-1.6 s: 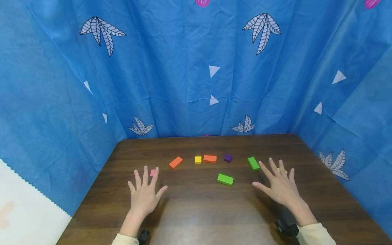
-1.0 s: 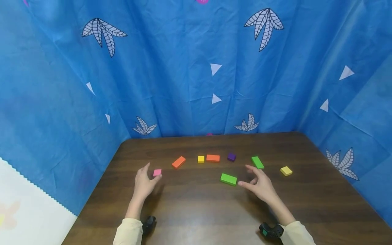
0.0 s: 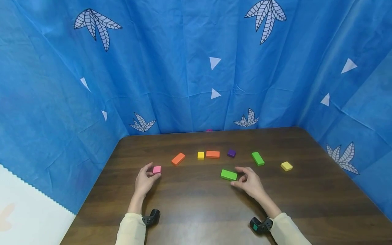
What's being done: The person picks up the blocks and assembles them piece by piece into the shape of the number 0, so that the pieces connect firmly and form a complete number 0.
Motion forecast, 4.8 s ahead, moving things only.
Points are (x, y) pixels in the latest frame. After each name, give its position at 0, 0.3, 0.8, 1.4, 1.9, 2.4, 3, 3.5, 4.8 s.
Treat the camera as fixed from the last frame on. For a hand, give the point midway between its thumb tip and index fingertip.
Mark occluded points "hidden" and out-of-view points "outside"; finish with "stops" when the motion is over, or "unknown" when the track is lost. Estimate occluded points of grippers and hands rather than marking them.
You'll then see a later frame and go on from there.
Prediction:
pink square block: (157, 169) (158, 170) (158, 171) (159, 175) (173, 183) (186, 195) (196, 202) (200, 204) (200, 204)
green rectangular block: (229, 175) (229, 175) (228, 175) (229, 180) (225, 192) (217, 204) (215, 208) stops
left hand: (154, 170) (153, 171) (154, 173) (155, 178) (170, 187) (185, 201) (195, 208) (199, 210) (199, 210)
right hand: (234, 177) (233, 178) (233, 178) (234, 183) (230, 196) (222, 208) (219, 212) (219, 212) (272, 167)

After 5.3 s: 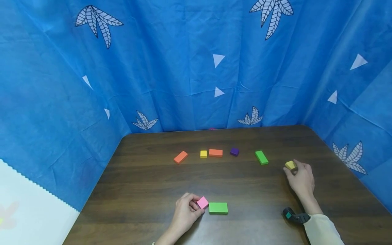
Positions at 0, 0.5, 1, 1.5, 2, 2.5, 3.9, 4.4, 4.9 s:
pale yellow square block: (290, 165) (291, 166) (275, 171) (244, 190) (233, 202) stops
right hand: (294, 166) (297, 169) (278, 175) (246, 195) (235, 207) (234, 208) (272, 154) (265, 154) (262, 160)

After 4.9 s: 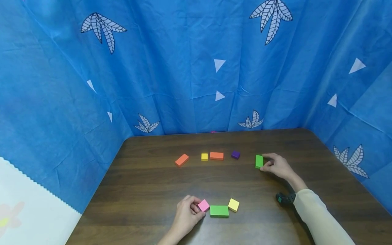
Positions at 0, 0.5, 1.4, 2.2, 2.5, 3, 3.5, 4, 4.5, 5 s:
green rectangular block: (259, 161) (253, 166) (235, 186) (233, 189) stops
left hand: (203, 212) (203, 212) (204, 212) (203, 211) (203, 212) (203, 212) (199, 203) (175, 165) (180, 162) (181, 162)
right hand: (263, 163) (256, 168) (238, 189) (236, 190) (236, 188) (233, 197) stops

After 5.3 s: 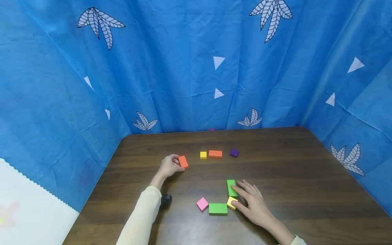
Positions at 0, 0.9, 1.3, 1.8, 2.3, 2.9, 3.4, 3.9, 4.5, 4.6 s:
orange rectangular block: (183, 162) (200, 188) stops
left hand: (181, 165) (197, 192) (198, 192) (197, 192) (197, 192) (199, 195) (201, 198) stops

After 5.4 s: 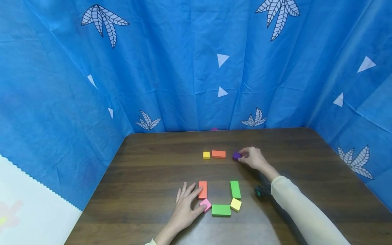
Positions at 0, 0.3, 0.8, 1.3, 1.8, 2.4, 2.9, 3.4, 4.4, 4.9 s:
purple square block: (236, 157) (235, 163) (232, 174) stops
right hand: (239, 157) (237, 165) (234, 175) (232, 176) (232, 177) (235, 174) (232, 187) (232, 189) unknown

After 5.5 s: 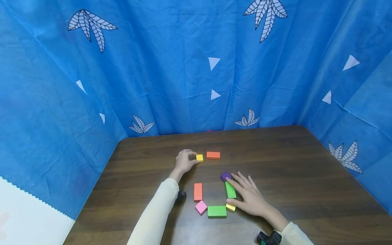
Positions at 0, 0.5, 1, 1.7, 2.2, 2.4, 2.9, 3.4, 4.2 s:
bright yellow square block: (200, 158) (199, 167) (200, 177) stops
left hand: (197, 158) (197, 168) (198, 178) (198, 178) (197, 180) (198, 185) (198, 194) (200, 195) unknown

